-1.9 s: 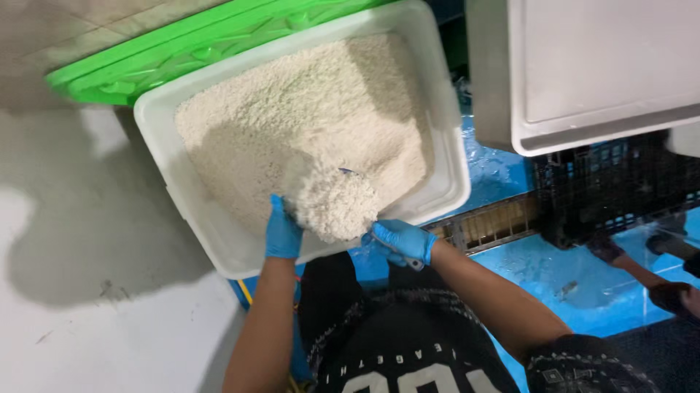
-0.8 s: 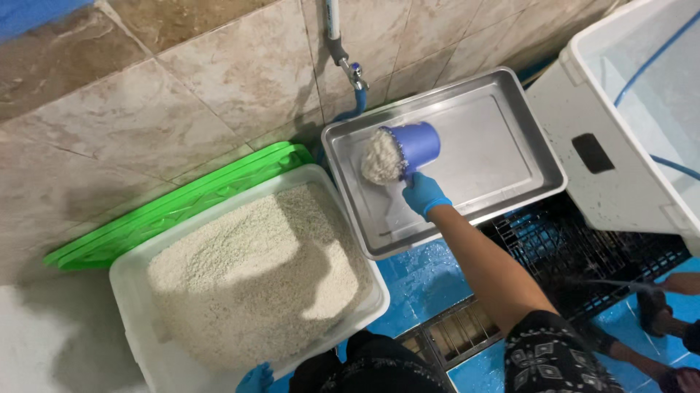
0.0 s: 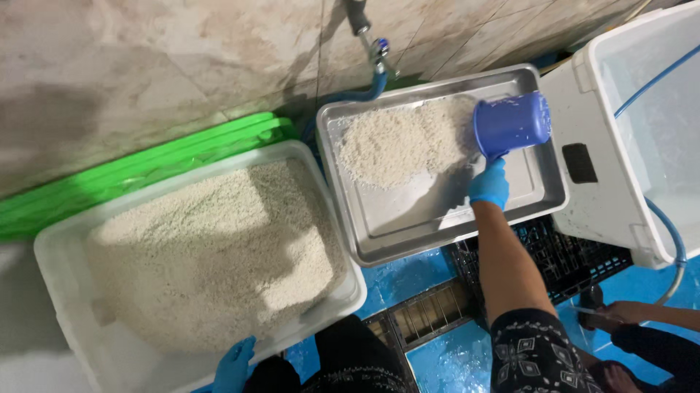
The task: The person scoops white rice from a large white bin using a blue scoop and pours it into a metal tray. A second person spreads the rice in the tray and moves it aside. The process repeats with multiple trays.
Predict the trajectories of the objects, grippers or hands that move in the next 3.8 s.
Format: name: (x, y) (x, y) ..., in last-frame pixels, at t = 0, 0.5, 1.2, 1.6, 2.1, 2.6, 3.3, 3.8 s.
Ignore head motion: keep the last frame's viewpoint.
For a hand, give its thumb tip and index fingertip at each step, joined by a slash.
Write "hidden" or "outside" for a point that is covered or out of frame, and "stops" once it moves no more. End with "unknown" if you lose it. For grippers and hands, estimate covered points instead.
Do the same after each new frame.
blue plastic scoop: (511, 124) (372, 219) (258, 244) (233, 273) (238, 289) (282, 284) (478, 174) (539, 158)
left hand: (251, 336)/(253, 330) (197, 316)/(191, 315) (176, 254)/(178, 253) (197, 268)/(197, 263) (174, 281)/(182, 274) (206, 274)/(196, 261) (245, 255)/(233, 250) (241, 262)/(225, 258)
right hand: (479, 172)/(498, 161) (351, 280)/(362, 251) (240, 279)/(252, 274) (239, 296)/(238, 306) (262, 312)/(261, 323) (328, 315)/(307, 320) (463, 229)/(483, 210) (514, 210)/(536, 184)

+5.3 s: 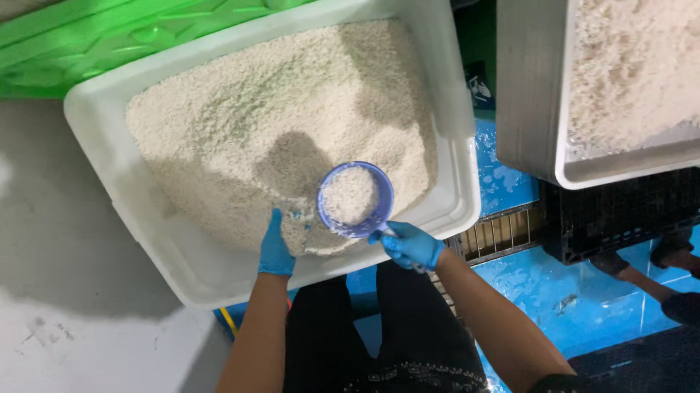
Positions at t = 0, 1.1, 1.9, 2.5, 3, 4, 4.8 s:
blue plastic scoop: (355, 201) outside (416, 134) (312, 198) (351, 208) (536, 191) outside
left hand: (276, 207)/(293, 199) (366, 212)/(357, 198) (268, 191)/(249, 182) (274, 195)/(265, 186) (280, 200)/(272, 189) (335, 191)/(338, 193) (344, 210)/(349, 211)
right hand: (380, 237)/(370, 240) outside (388, 170)/(403, 159) (314, 221)/(311, 239) (379, 233)/(370, 251) (600, 266)/(539, 265) outside

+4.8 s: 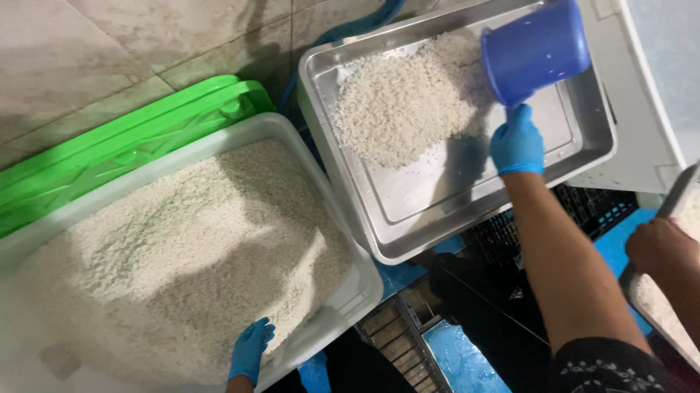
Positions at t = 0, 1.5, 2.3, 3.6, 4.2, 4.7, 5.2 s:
blue plastic scoop: (534, 52) (209, 278) (273, 318) (579, 96) (298, 243) (270, 300) (252, 309)
left hand: (263, 315)/(272, 312) (149, 274)/(158, 272) (179, 320)/(182, 317) (250, 304)/(239, 308) (194, 331)/(168, 335) (187, 310)/(188, 311) (184, 317)/(211, 304)
right hand: (504, 123)/(515, 110) (200, 297)/(207, 317) (326, 348)/(314, 374) (542, 161)/(555, 150) (319, 301)/(325, 273) (250, 339)/(261, 331) (278, 339)/(278, 338)

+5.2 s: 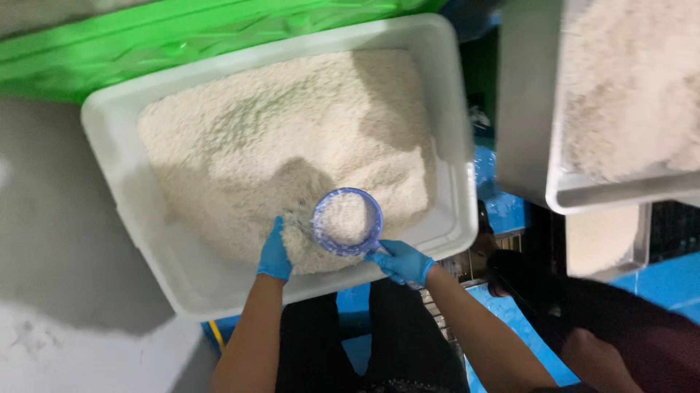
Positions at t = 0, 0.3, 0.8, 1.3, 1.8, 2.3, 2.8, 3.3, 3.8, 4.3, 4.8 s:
blue plastic scoop: (348, 222) (415, 225) outside (698, 95) (434, 139) (358, 191) (336, 212) (381, 223) (543, 195) outside outside
left hand: (282, 209)/(304, 205) (301, 222)/(303, 207) (362, 188)/(359, 188) (353, 207)/(348, 207) (272, 201)/(249, 194) (283, 178)/(291, 178) (326, 218)/(311, 200) (291, 196)/(294, 191) (330, 214)/(323, 221) (336, 223)/(328, 226) (332, 225)/(327, 222)
right hand: (370, 257)/(364, 256) (461, 284)/(426, 275) outside (614, 175)/(660, 155) (416, 175)/(425, 162) (333, 216)/(340, 215) (354, 234)/(343, 247) (422, 260)/(404, 269) (626, 263)/(552, 251) (650, 128)/(674, 106) outside

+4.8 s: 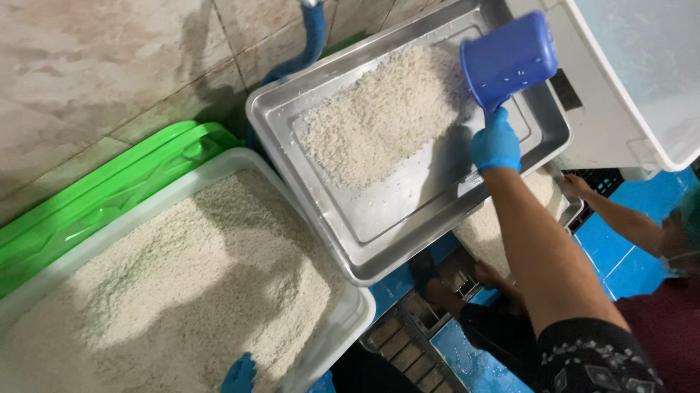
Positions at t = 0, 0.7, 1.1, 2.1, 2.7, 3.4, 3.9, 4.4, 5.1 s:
blue plastic scoop: (507, 62) (319, 276) (266, 342) (217, 371) (460, 161) (547, 97) (272, 276) (235, 323) (253, 319)
left hand: (251, 348)/(250, 344) (207, 375)/outside (206, 371)/(214, 378) (194, 348)/(199, 346) (281, 338)/(283, 338) (256, 334)/(243, 328) (187, 354)/(168, 357) (166, 336)/(179, 329) (214, 353)/(200, 345)
right hand: (483, 128)/(501, 107) (324, 316)/(331, 296) (247, 382)/(263, 372) outside (446, 236)/(456, 216) (517, 164)/(551, 127) (296, 319)/(299, 293) (212, 365)/(232, 357) (294, 364)/(285, 357)

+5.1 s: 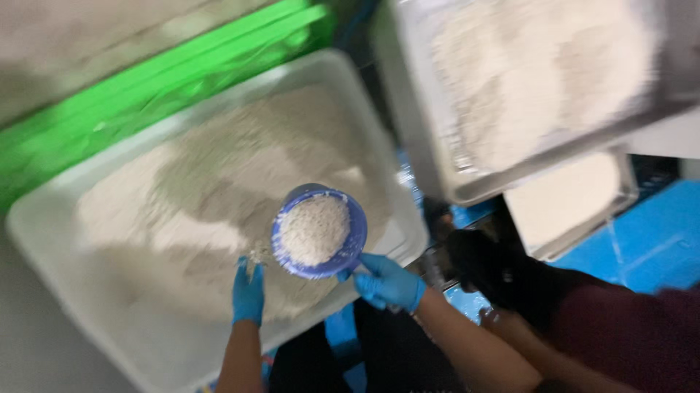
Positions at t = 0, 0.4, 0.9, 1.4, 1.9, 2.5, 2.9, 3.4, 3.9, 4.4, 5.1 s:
blue plastic scoop: (318, 231) (650, 63) outside (336, 206) (294, 165) (285, 253) (321, 269) (340, 268) (348, 266) (349, 267) (365, 252)
left hand: (260, 261)/(245, 252) (296, 260)/(286, 266) (300, 247)/(292, 251) (268, 250)/(269, 256) (191, 193)/(164, 184) (255, 249)/(237, 234) (229, 263)/(239, 259) (280, 248)/(285, 244) (287, 256)/(290, 253) (298, 261)/(302, 259) (298, 261)/(303, 260)
right hand: (356, 279)/(343, 273) (591, 172)/(596, 166) (669, 74)/(699, 59) (340, 242)/(343, 224) (281, 202)/(291, 186) (303, 272)/(295, 290) (358, 295)/(349, 309) (378, 295)/(367, 307) (384, 298)/(372, 308) (386, 296)/(374, 308) (398, 287)/(386, 295)

